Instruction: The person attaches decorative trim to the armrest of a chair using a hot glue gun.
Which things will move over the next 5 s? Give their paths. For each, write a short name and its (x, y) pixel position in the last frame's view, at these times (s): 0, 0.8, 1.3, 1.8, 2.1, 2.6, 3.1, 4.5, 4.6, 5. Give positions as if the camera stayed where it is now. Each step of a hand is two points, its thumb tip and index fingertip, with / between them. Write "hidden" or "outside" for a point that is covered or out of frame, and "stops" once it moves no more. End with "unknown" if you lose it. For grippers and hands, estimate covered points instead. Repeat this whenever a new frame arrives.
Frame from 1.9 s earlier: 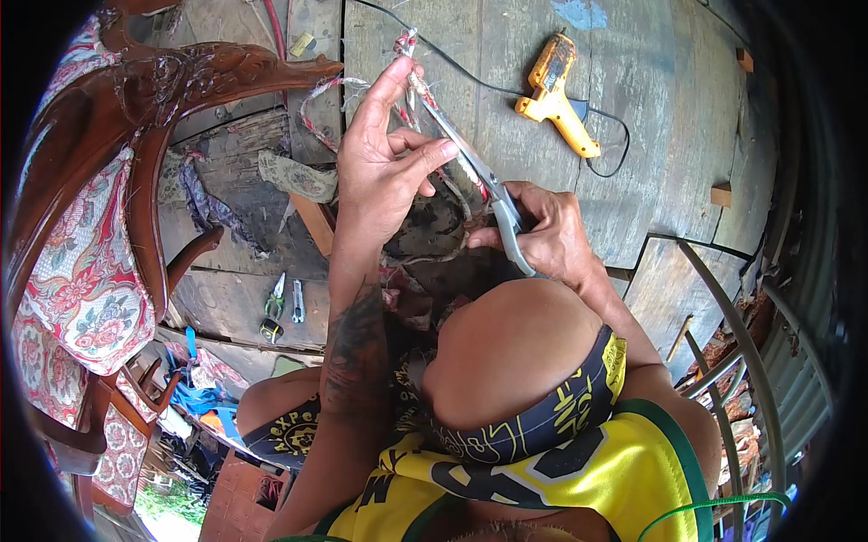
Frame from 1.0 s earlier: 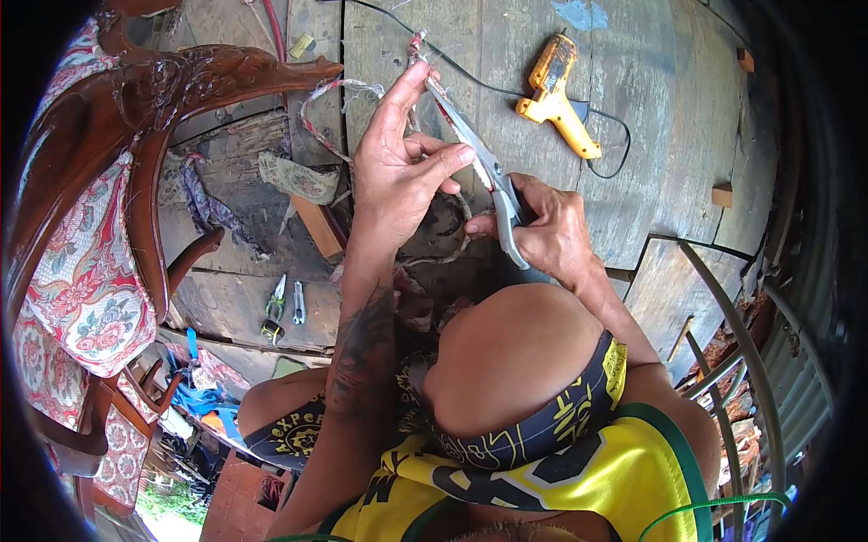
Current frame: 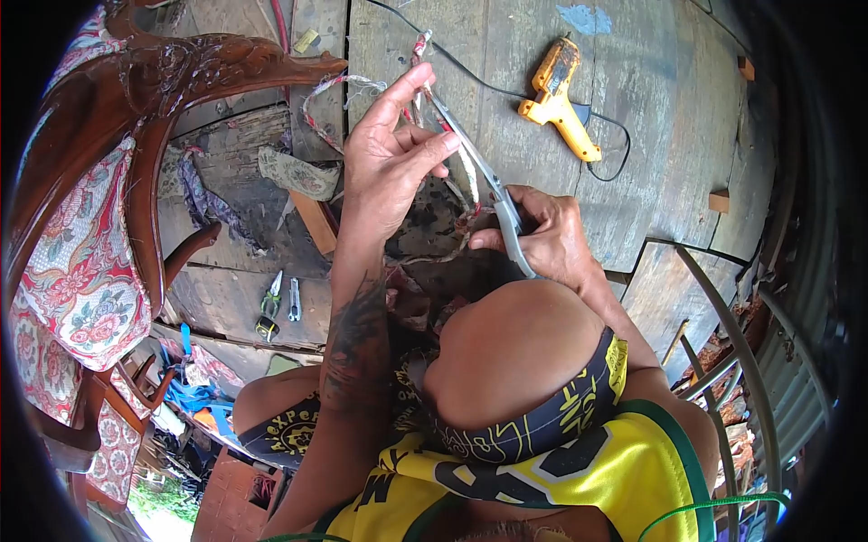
large gray-handled scissors: (491, 180) (550, 125) (543, 102) (528, 117) (534, 115) (532, 111) (524, 115) (490, 183) stops
red and white fabric trim cord: (460, 148) (468, 144) (500, 150) (497, 156) (480, 161) (482, 168) (479, 173) (461, 150) (460, 150) (467, 152)
left hand: (456, 137)/(424, 71) (472, 151)/(444, 84) (472, 140)/(466, 106) (448, 123)/(477, 101) (466, 115)/(451, 104) (471, 132)/(465, 108) (471, 133)/(465, 103) (457, 144)/(420, 66) (459, 145)/(422, 67) (465, 147)/(429, 69)
right hand: (474, 240)/(497, 215) (496, 173)/(524, 146) (502, 156)/(509, 121) (511, 167)/(501, 140) (486, 173)/(495, 135) (480, 155)/(499, 122) (475, 156)/(491, 119) (482, 250)/(479, 209) (478, 251)/(476, 208) (467, 240)/(477, 210)

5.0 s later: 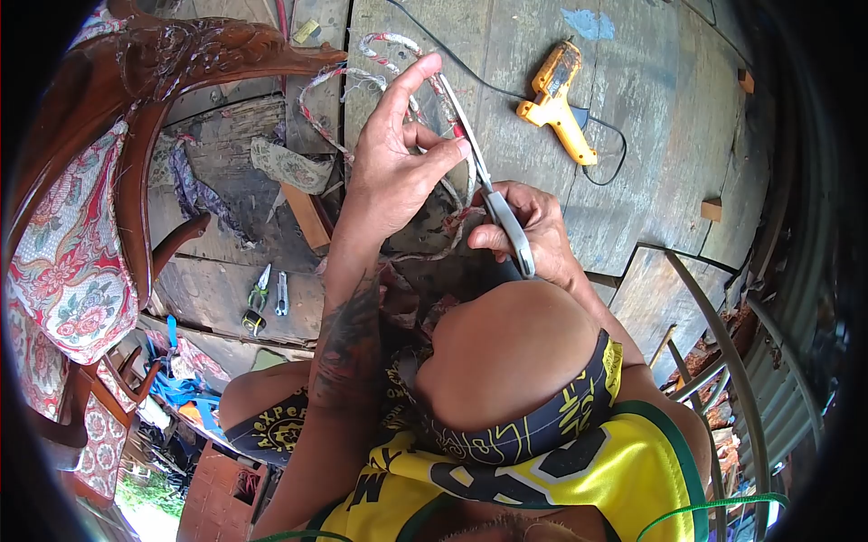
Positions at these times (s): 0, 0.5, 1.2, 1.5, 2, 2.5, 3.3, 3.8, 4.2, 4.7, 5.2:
large gray-handled scissors: (486, 182) (489, 180) (489, 178) (490, 179) (537, 139) (529, 88) (563, 94) (494, 187) (490, 182) (531, 123) (515, 124)
left hand: (465, 146)/(432, 65) (468, 143)/(433, 62) (473, 152)/(434, 60) (472, 148)/(431, 56) (466, 151)/(422, 57) (479, 170)/(454, 70) (482, 165)/(448, 68) (475, 156)/(430, 60) (475, 159)/(430, 67) (480, 166)/(447, 69) (446, 110)/(447, 86)
right hand: (463, 239)/(473, 209) (463, 236)/(476, 214) (466, 237)/(477, 207) (463, 233)/(480, 212) (488, 165)/(508, 159) (484, 106)/(504, 82) (515, 111)/(538, 93) (481, 248)/(484, 206) (468, 236)/(476, 206) (483, 154)/(500, 133) (485, 170)/(488, 139)

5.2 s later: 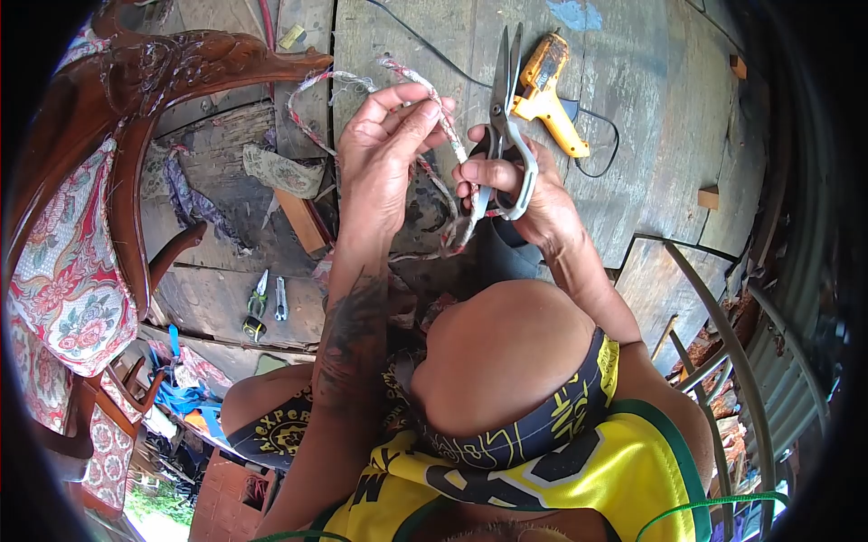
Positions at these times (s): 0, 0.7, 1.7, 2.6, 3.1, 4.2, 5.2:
large gray-handled scissors: (500, 119) (508, 131) (477, 190) (474, 174) (478, 180) (482, 160) (478, 100)
red and white fabric trim cord: (460, 153) (449, 163) (451, 161) (455, 164) (459, 164) (461, 164) (422, 164)
left hand: (429, 108)/(430, 84) (437, 109)/(418, 94) (446, 146)/(411, 64) (455, 149)/(411, 63) (457, 151)/(408, 59) (457, 151)/(407, 64) (405, 120)/(366, 60)
right hand: (472, 167)/(474, 136) (456, 184)/(476, 145) (452, 252)/(467, 203) (452, 235)/(471, 205) (453, 235)/(463, 209) (497, 211)/(506, 187) (454, 138)/(494, 101)

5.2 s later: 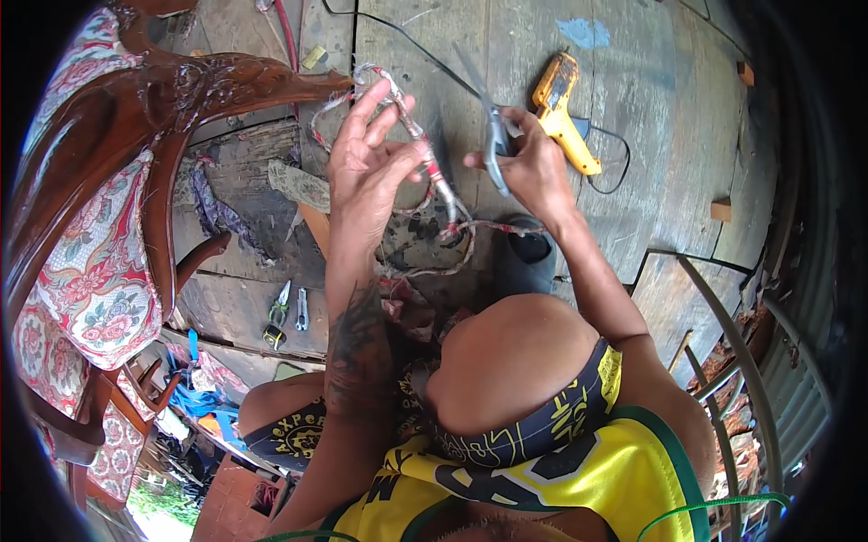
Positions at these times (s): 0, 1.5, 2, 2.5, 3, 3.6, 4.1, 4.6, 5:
large gray-handled scissors: (491, 122) (432, 96) stops
red and white fabric trim cord: (439, 183) (390, 200) (410, 211) stops
yellow hot glue gun: (557, 114) hidden (551, 113) (583, 76) hidden hidden hidden hidden hidden
left hand: (422, 143)/(385, 85) (382, 295)/(414, 241) (345, 324)/(360, 294) unknown
right hand: (469, 158)/(507, 122) outside/(327, 1) (557, 145)/(575, 131) (561, 110)/(567, 94) (160, 502)/(75, 453) (99, 463)/(62, 440) (106, 466)/(91, 421) (105, 463)/(67, 424) (99, 446)/(65, 407)

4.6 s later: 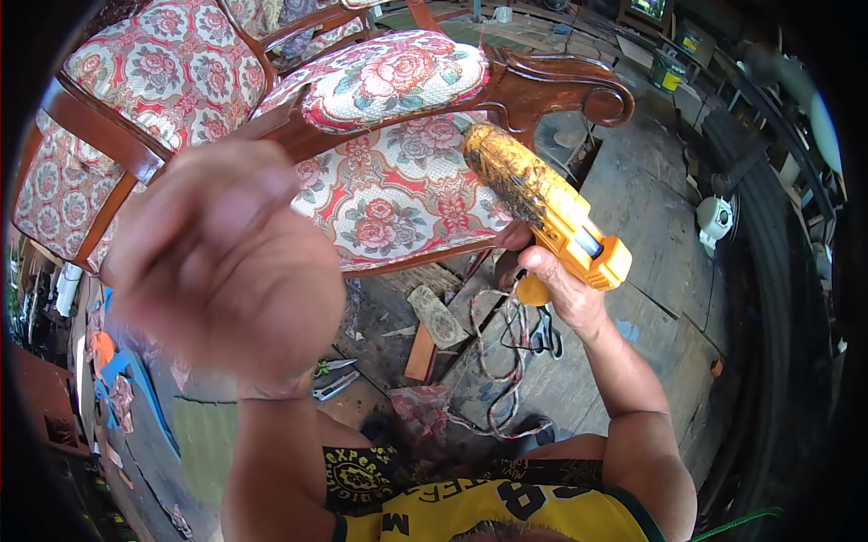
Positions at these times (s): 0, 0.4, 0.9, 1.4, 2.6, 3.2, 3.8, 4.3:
yellow hot glue gun: (542, 206) (538, 204) (510, 198) (506, 191) hidden (503, 189) (509, 191) (515, 193)
left hand: (156, 367)/(181, 207) (450, 165)/(456, 144) (447, 173)/(467, 150) (447, 171)/(468, 151) (453, 167)/(475, 158) (457, 169)/(478, 159) (460, 169)/(480, 155) (466, 167)/(489, 156)
right hand: (512, 265)/(512, 228) (507, 259)/(507, 226) (481, 244)/(485, 214) (472, 239)/(476, 209) unknown

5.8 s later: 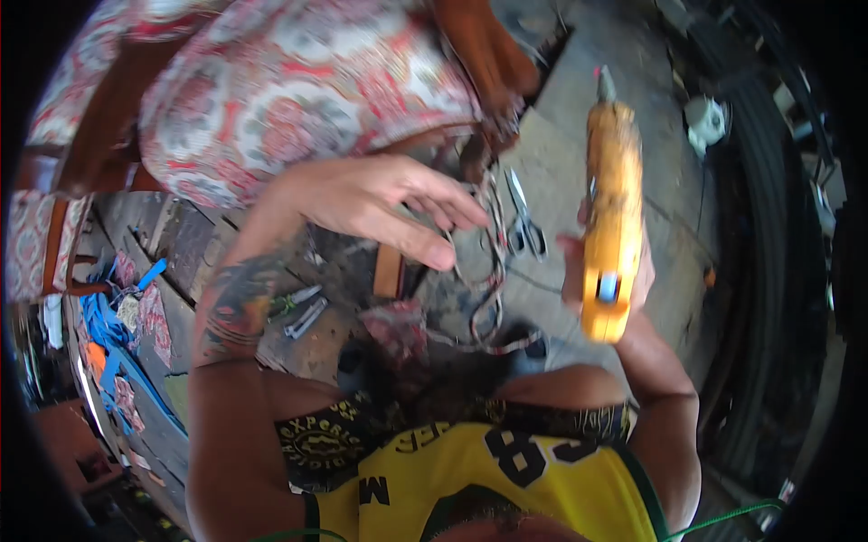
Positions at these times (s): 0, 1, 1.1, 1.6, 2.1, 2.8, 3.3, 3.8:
red and white fabric trim cord: (494, 278) (494, 278) (494, 278) (498, 285) (473, 198) (494, 186) (496, 193) (437, 228)
yellow hot glue gun: (612, 217) (590, 284) stops
left hand: (439, 268)/(477, 219) (389, 240)/(388, 232) (388, 244)/(386, 237) (424, 243)/(428, 237) (480, 139)/(496, 147) (447, 90)/(455, 98) (446, 78)/(452, 78) (276, 38)/(264, 21)
right hand: (553, 233)/(611, 181) (523, 228)/(520, 221) (533, 240)/(530, 233) (529, 335)/(528, 329) (505, 98)/(492, 70) (508, 89)/(488, 75) (483, 95)/(464, 85) (329, 19)/outside

